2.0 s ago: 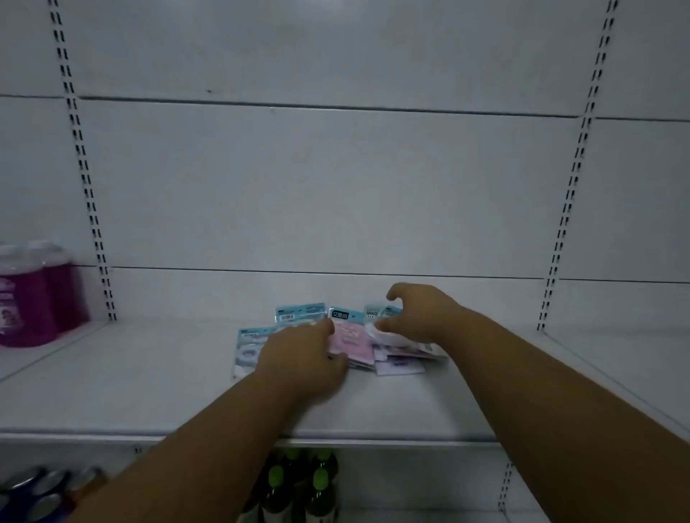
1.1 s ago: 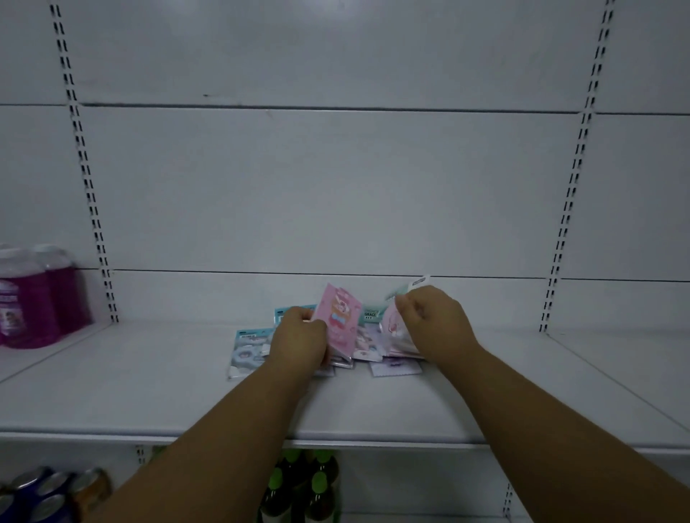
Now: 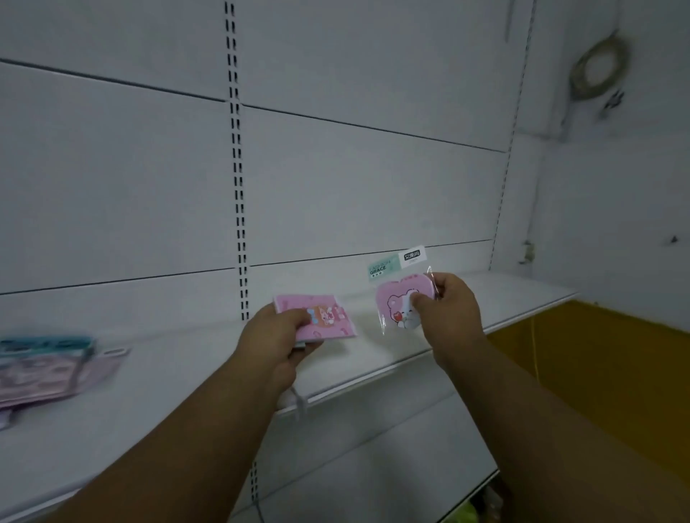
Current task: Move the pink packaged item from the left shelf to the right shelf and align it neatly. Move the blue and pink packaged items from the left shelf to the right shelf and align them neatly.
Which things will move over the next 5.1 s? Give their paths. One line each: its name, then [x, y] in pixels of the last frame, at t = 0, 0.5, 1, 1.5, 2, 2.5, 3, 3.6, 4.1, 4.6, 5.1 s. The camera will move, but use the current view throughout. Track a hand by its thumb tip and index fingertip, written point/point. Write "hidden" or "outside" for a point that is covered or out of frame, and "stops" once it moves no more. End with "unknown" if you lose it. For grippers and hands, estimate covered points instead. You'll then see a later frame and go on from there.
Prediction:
pink rectangular packaged notebook: [316, 318] [347, 296] [369, 324] [369, 323] [376, 316] [365, 316] stops
pink heart-shaped memo pad: [404, 297] [402, 282] [409, 292] [409, 307] [409, 305] hidden hidden hidden hidden hidden [386, 303]
pink unicorn packaged notebook: [41, 370] [41, 370] [41, 370] [41, 370] [41, 370] [41, 370] [41, 370] [26, 376] outside outside [37, 308]
left hand: [308, 319]/[304, 307] [340, 287]/[339, 285] [377, 310]/[364, 303] [375, 303]/[367, 303] [385, 313]/[373, 323] [353, 312]/[339, 302] outside outside outside outside outside
right hand: [415, 294]/[418, 280] [417, 279]/[414, 273] [421, 283]/[418, 280] [424, 293]/[425, 288] [420, 298]/[423, 300] [379, 283]/[376, 270] [38, 375]/[62, 345] outside/[54, 351] outside/[33, 325] outside [50, 303]/[66, 293]

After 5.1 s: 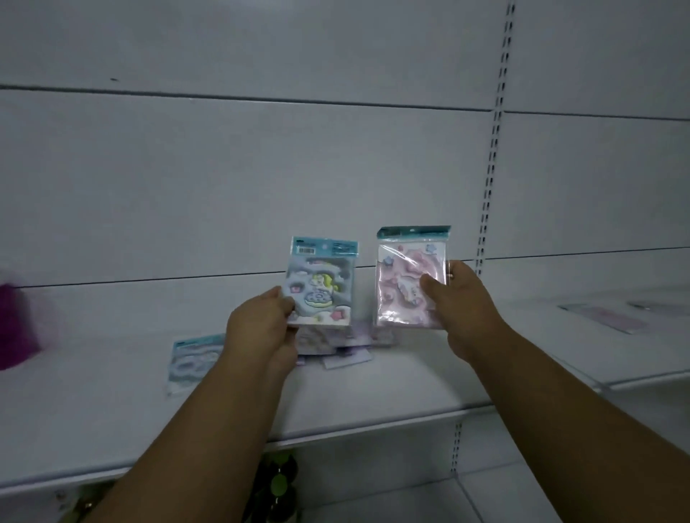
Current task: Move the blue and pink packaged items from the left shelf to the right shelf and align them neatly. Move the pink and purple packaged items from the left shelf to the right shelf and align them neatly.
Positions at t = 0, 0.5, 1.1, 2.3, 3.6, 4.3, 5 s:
blue mermaid packaged notebook: [321, 283] outside outside outside hidden hidden hidden
pink unicorn packaged notebook: [412, 278] outside outside outside stops
purple cartoon girl packaged notebook: [367, 336] [367, 336] [367, 336] [367, 336] [367, 336] [367, 336] [340, 330]
left hand: [291, 304]/[297, 286] [670, 332]/[680, 309] outside outside [651, 356]/[625, 344] [360, 359]/[342, 350] [312, 336]/[289, 327]
right hand: [423, 275]/[425, 269] outside outside outside [646, 296]/[626, 276] [362, 297]/[361, 284] [327, 334]/[343, 321]

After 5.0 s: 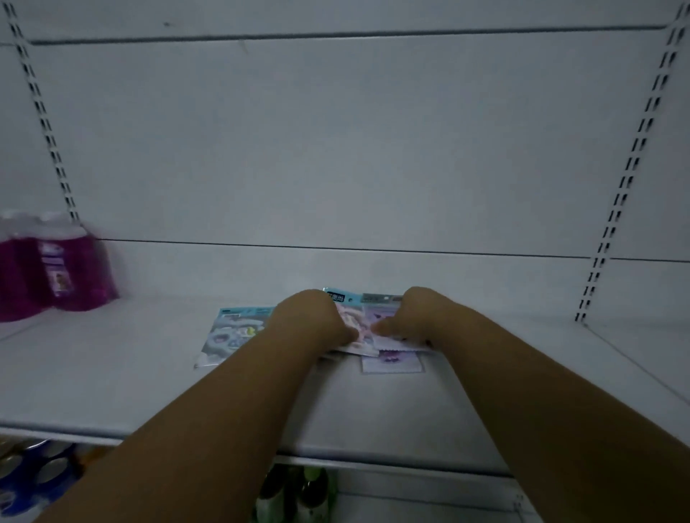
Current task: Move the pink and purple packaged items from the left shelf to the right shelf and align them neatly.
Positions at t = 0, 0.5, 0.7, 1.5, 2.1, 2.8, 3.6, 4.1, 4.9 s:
pink unicorn packaged notebook: [353, 322] [349, 320] [347, 309] [634, 286] outside outside outside outside hidden
purple cartoon girl packaged notebook: [388, 325] [385, 329] [389, 311] outside outside outside stops
left hand: [353, 327]/[332, 312] [355, 332]/[342, 320] [332, 303]/[318, 299] [648, 295]/[643, 293] outside outside outside outside outside
right hand: [371, 328]/[394, 314] [370, 336]/[395, 319] [397, 306]/[403, 304] outside outside outside outside outside outside

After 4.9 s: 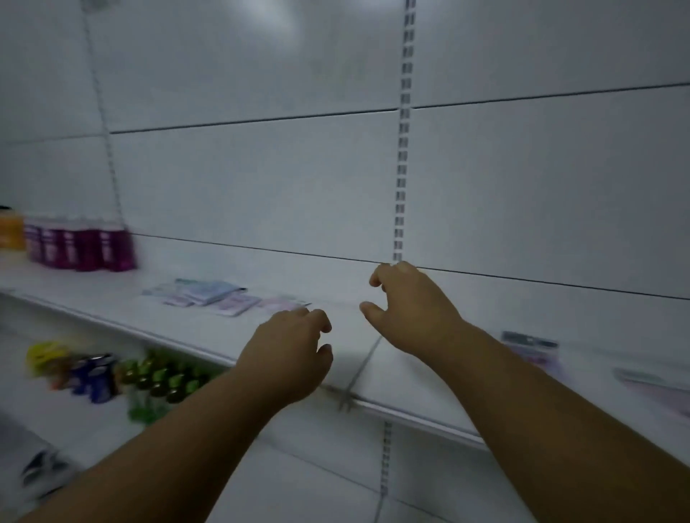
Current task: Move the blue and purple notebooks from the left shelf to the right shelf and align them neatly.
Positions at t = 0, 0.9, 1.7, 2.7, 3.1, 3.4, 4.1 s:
blue cartoon girl packaged notebook: [207, 290] [207, 290] [205, 263] [329, 275] [477, 324] [515, 339] [526, 376]
small purple cartoon notebook: [234, 305] [234, 305] [219, 297] [374, 302] [550, 333] [581, 332] [553, 333]
left hand: [333, 341]/[333, 322] [191, 296]/[192, 288] [193, 267]/[188, 265] [316, 282]/[312, 277] [463, 325]/[461, 322] [515, 345]/[497, 339] [529, 368]/[496, 350]
right hand: [359, 298]/[369, 277] [222, 284]/[230, 278] [214, 296]/[223, 293] [384, 295]/[387, 308] [573, 322]/[577, 317] [599, 324]/[607, 320] [559, 325]/[555, 314]

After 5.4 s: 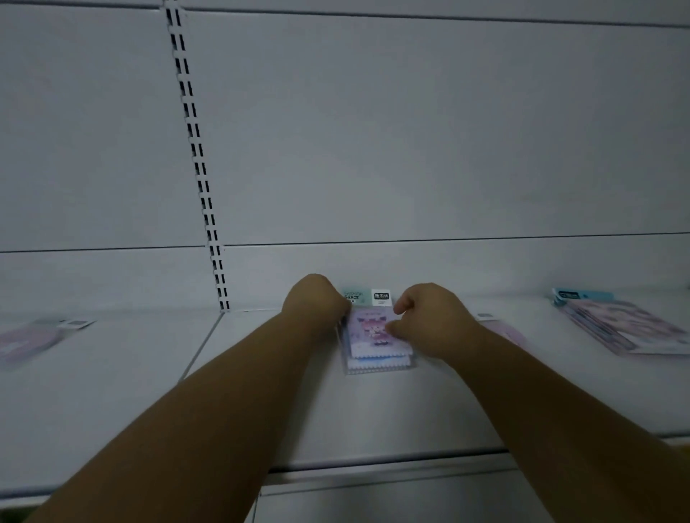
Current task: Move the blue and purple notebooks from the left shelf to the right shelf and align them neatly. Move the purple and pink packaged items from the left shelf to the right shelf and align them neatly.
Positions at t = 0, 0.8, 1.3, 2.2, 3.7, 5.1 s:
purple cartoon girl packaged notebook: outside outside outside outside [373, 302] hidden
pink heart-shaped memo pad: [34, 339] [34, 339] [34, 339] outside [471, 268] [482, 339]
left hand: [345, 306]/[335, 305] [51, 339]/[43, 344] outside outside [367, 291]/[363, 301] [447, 322]/[424, 308]
right hand: [385, 325]/[394, 312] [74, 318]/[97, 299] outside outside [491, 253]/[498, 235] [472, 308]/[477, 290]

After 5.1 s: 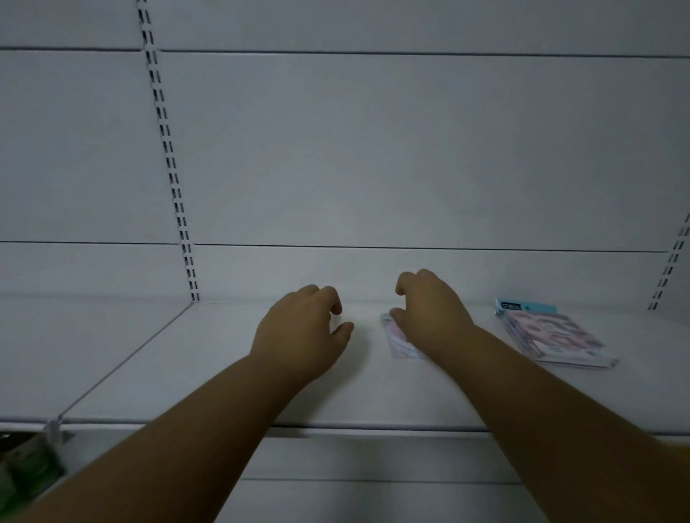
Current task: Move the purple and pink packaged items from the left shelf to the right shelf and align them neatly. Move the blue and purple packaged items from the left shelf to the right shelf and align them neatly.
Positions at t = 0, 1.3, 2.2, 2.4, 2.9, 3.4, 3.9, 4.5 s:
blue mermaid packaged notebook: outside outside outside outside outside [40, 282] [216, 264] [269, 274]
purple cat packaged notebook: outside outside outside outside outside [97, 277] [298, 290] [299, 338]
left hand: [353, 317]/[339, 305] outside outside outside outside [39, 289]/[40, 279] [211, 275]/[210, 267] [259, 285]/[265, 278]
right hand: [393, 308]/[401, 293] outside outside outside outside [108, 279]/[103, 277] [308, 286]/[322, 294] [326, 276]/[324, 293]

